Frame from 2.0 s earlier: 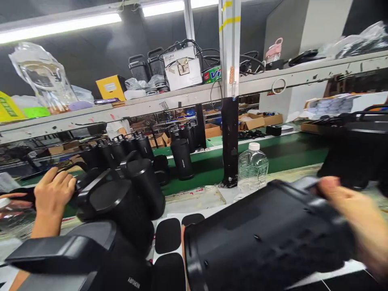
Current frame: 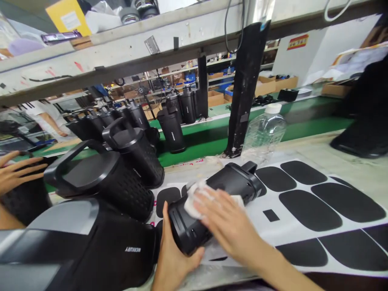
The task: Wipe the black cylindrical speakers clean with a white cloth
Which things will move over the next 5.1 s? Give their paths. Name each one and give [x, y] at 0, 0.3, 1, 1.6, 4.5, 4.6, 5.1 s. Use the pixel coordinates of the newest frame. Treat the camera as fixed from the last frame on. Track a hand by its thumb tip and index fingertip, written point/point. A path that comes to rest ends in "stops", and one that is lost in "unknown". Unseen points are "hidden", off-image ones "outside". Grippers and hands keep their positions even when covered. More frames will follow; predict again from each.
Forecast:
black cylindrical speaker with handle: [212, 204] [212, 201] [212, 200] [211, 201] [237, 217] [220, 218] [233, 212]
white cloth: [203, 198] [263, 174] [315, 217] [273, 194] [210, 222] [243, 201] [280, 175]
left hand: [196, 240]/[165, 203] [191, 231]/[163, 195] [191, 226]/[163, 199] [192, 224]/[163, 198] [199, 239]/[177, 204] [198, 238]/[176, 204] [203, 242]/[169, 200]
right hand: [207, 220]/[192, 206] [277, 175]/[265, 173] [306, 187]/[307, 189] [271, 199]/[269, 191] [222, 252]/[204, 231] [241, 230]/[224, 208] [276, 178]/[276, 189]

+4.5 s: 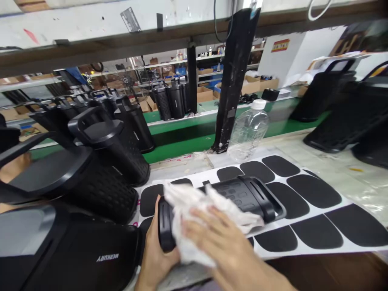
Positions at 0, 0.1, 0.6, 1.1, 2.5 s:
black cylindrical speaker with handle: [221, 210] [205, 213] [218, 206] [218, 199] [207, 206]
white cloth: [194, 218] [227, 195] [262, 169] hidden hidden
left hand: [183, 236]/[162, 202] [183, 235]/[162, 201] [187, 239]/[152, 198] [192, 234]/[159, 193] [186, 226]/[155, 196]
right hand: [205, 248]/[188, 229] [225, 224]/[209, 203] [258, 171]/[257, 182] unknown

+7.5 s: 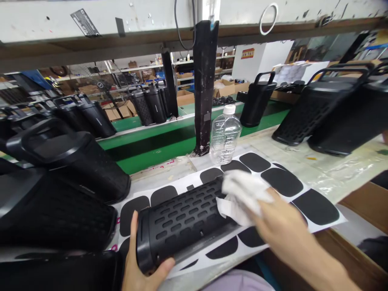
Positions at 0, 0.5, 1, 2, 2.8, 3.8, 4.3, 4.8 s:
black cylindrical speaker with handle: [188, 222] [187, 188] [186, 187] [187, 187] [184, 188] [196, 202] [204, 212] [182, 176]
white cloth: [242, 194] [241, 175] [230, 168] [230, 166] [240, 170] hidden hidden [199, 150]
left hand: [167, 244]/[129, 213] [179, 203]/[162, 177] [181, 202]/[162, 176] [180, 201]/[162, 176] [200, 204]/[195, 163] unknown
right hand: [252, 198]/[232, 185] [243, 171]/[242, 184] [216, 160]/[215, 161] [218, 160]/[216, 159] [225, 153]/[223, 159] unknown

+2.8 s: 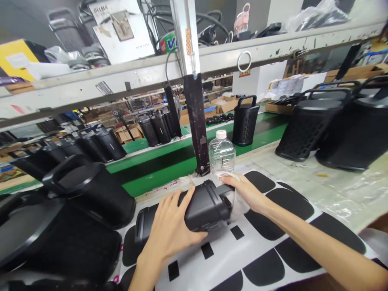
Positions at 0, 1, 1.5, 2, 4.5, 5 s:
black cylindrical speaker with handle: [185, 212] [195, 230] [202, 244] [178, 205] [140, 170] [140, 170]
white cloth: [235, 194] hidden hidden [189, 178] hidden hidden

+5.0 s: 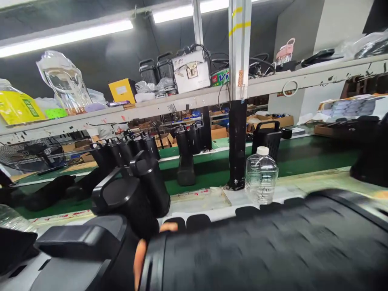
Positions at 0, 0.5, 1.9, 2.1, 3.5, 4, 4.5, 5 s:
white cloth: hidden [281, 221] [212, 249] [225, 226] [209, 242] [287, 215] [272, 228] [249, 244]
black cylindrical speaker with handle: hidden [229, 235] hidden [224, 236] [243, 245] [227, 251] stops

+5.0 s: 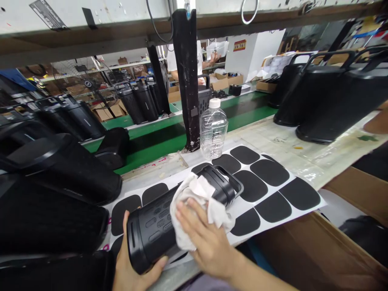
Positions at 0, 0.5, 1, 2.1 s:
white cloth: [197, 206] [244, 185] [234, 187] [231, 189]
right hand: [194, 231]/[185, 206] [234, 190]/[232, 177] [214, 201]/[224, 172] [212, 199]/[223, 172]

